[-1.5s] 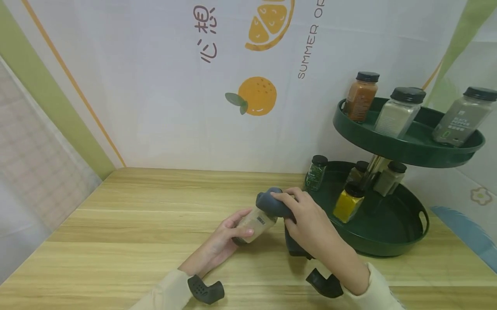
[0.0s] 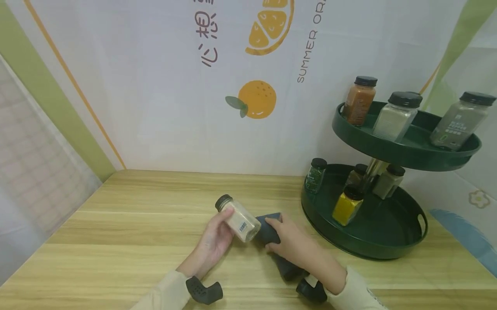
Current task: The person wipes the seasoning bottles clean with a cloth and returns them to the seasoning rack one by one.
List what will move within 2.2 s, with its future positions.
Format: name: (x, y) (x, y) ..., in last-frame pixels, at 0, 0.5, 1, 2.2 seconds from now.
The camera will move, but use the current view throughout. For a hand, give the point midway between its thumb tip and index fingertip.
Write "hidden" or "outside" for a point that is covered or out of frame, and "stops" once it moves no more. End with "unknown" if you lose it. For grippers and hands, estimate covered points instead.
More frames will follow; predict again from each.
beige seasoning bottle with black cap: (238, 219) (238, 208) (243, 198) hidden
dark blue cloth: (273, 236) (283, 248) stops
left hand: (230, 206) (232, 198) (237, 187) unknown
right hand: (263, 233) (307, 226) (338, 231) unknown

